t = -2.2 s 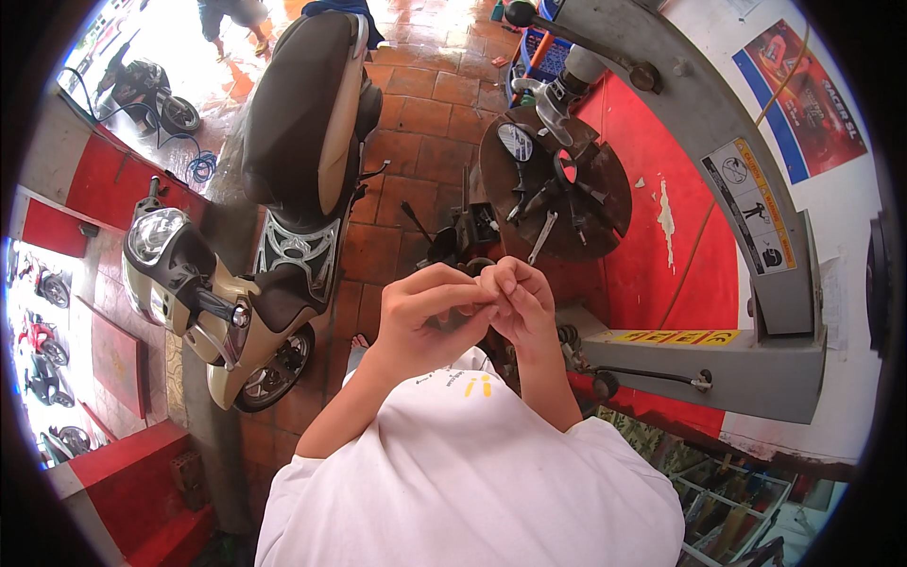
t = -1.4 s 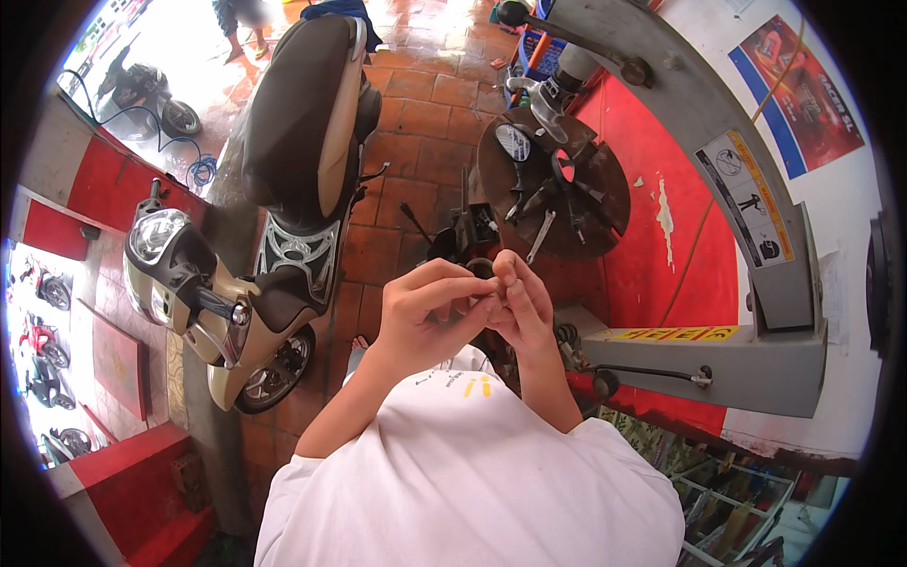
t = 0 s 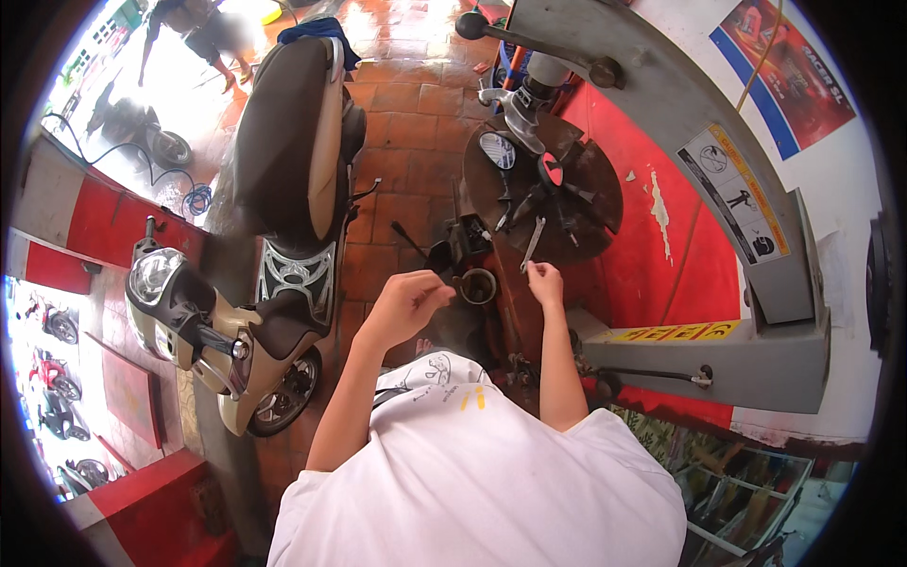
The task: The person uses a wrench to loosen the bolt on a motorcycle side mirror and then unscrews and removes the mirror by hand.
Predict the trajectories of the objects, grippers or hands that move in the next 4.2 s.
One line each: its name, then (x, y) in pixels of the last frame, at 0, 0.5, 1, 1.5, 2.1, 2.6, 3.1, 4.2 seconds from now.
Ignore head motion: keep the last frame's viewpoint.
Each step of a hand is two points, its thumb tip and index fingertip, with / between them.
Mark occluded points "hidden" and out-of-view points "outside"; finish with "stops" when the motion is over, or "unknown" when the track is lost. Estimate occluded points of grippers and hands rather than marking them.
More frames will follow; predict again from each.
large silver combination wrench: (533, 242) (533, 242) (533, 242) (537, 247) (534, 251) (461, 290) (405, 249) (400, 264)
small silver wrench: hidden (530, 248) (543, 251) (542, 247) (531, 253) (462, 295) (500, 251) (538, 246)
left hand: (446, 289)/(430, 302) (453, 299)/(440, 290) (449, 296)/(441, 291) (451, 295)/(443, 290) (452, 298)/(446, 292) (458, 303)/(454, 278) (410, 267)/(408, 264) (406, 270)/(409, 271)
right hand: (528, 262)/(533, 268) (527, 242)/(532, 246) (543, 246)/(540, 253) (540, 241)/(541, 251) (548, 237)/(551, 241) (475, 267)/(479, 271) (509, 244)/(498, 247) (543, 236)/(538, 246)

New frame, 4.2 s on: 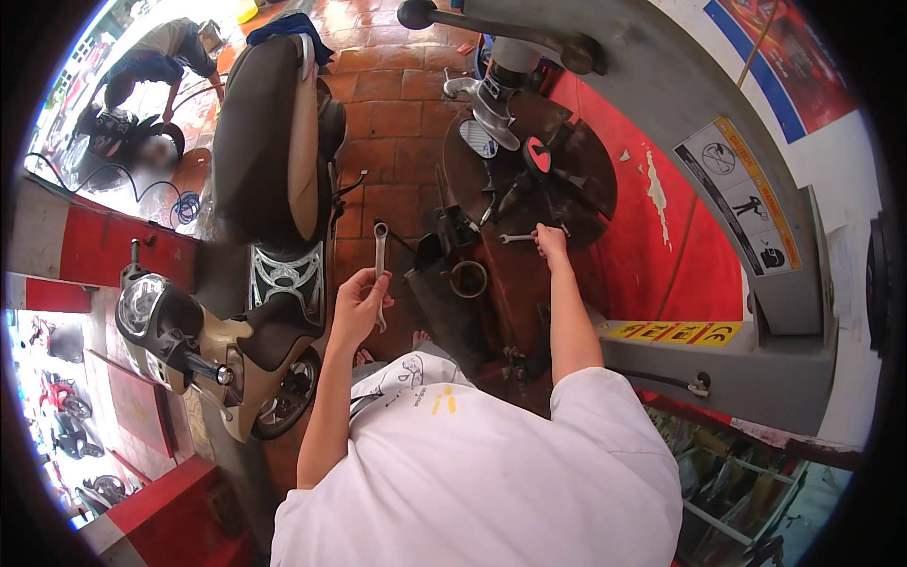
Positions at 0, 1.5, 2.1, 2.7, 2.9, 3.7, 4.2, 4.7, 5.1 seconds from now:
large silver combination wrench: (380, 272) (315, 333) (181, 432) (151, 422) (143, 407) (138, 415) (140, 376) (139, 351) (138, 348)
small silver wrench: (533, 237) (519, 250) (519, 250) (519, 250) (519, 250) hidden hidden hidden hidden
black side mirror with stem: (539, 160) (359, 216) (119, 287) (74, 287) (66, 287) (65, 308) (75, 278) (93, 291) (97, 300)
left hand: (386, 278)/(390, 278) (322, 354)/(328, 350) (192, 445)/(197, 443) (159, 432)/(165, 430) (150, 414)/(154, 413) (140, 424)/(143, 415) (143, 376)/(146, 374) (146, 351)/(145, 349) (145, 352)/(146, 350)
right hand: (537, 226)/(532, 237) (419, 283)/(411, 287) (158, 374)/(137, 334) (85, 339)/(86, 338) (81, 329)/(89, 337) (75, 340)/(80, 334) (79, 291)/(83, 279) (99, 290)/(102, 285) (106, 302)/(106, 298)

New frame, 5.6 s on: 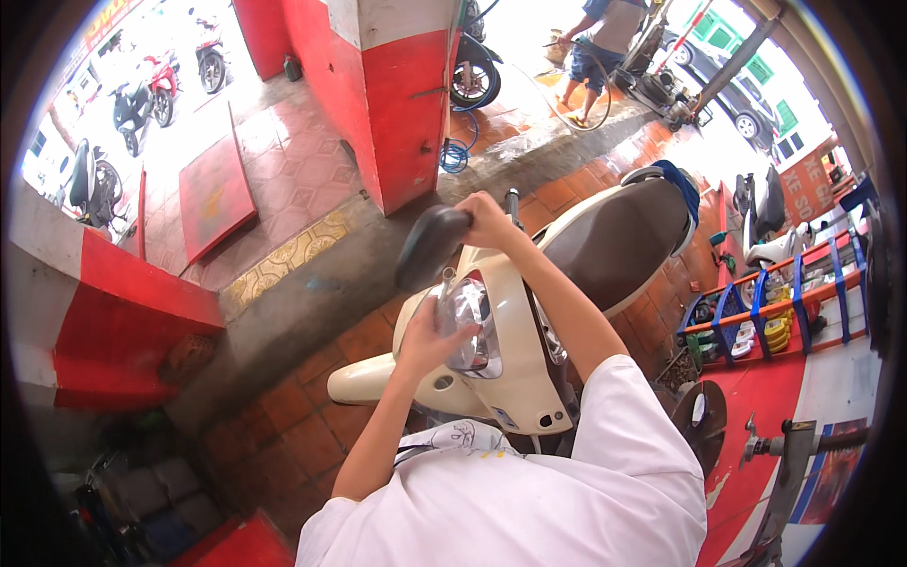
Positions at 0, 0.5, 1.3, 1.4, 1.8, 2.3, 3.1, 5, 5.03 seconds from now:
black side mirror with stem: (435, 244) (455, 153) (413, 164) (412, 165) (426, 146) (504, 139) (458, 204) (530, 139) (530, 136)
right hand: (455, 230)/(458, 224) (465, 191)/(471, 197) (439, 188)/(457, 194) (438, 189)/(455, 197) (445, 179)/(458, 191) (499, 162)/(490, 165) (492, 207)/(489, 201) (501, 191)/(510, 191) (499, 191)/(509, 190)

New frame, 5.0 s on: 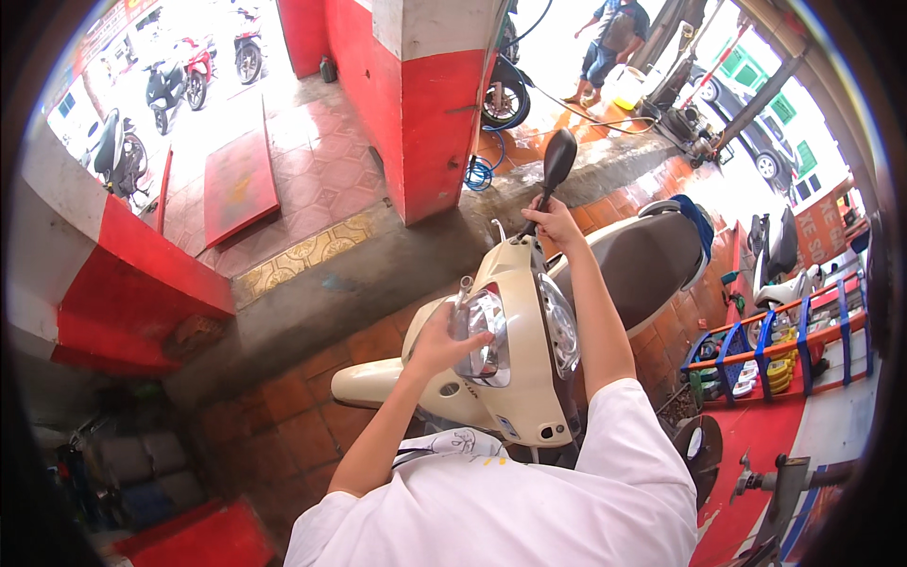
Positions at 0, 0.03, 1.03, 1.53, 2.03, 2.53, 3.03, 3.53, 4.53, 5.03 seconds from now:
large silver combination wrench: (461, 306) (461, 306) (463, 306) (461, 306) (464, 307) (490, 224) (423, 183) (468, 203) (517, 181) hidden
black side mirror with stem: (557, 164) (557, 161) (460, 164) (525, 156) (596, 188) (513, 238) (461, 201) (455, 167) (518, 151) (587, 204)
left hand: (489, 336)/(466, 306) (489, 337)/(467, 306) (491, 337)/(468, 308) (492, 337)/(469, 305) (490, 338)/(467, 309) (520, 277)/(492, 246) (461, 206)/(444, 197) (502, 208)/(486, 215) (523, 200)/(506, 201) (531, 217)/(533, 211)
right hand: (525, 211)/(534, 212) (524, 211)/(533, 211) (495, 209)/(499, 205) (514, 205)/(522, 202) (524, 217)/(533, 216) (510, 220)/(517, 214) (515, 241)/(512, 222) (512, 240)/(516, 220) (506, 241)/(520, 222) (514, 243)/(513, 235)

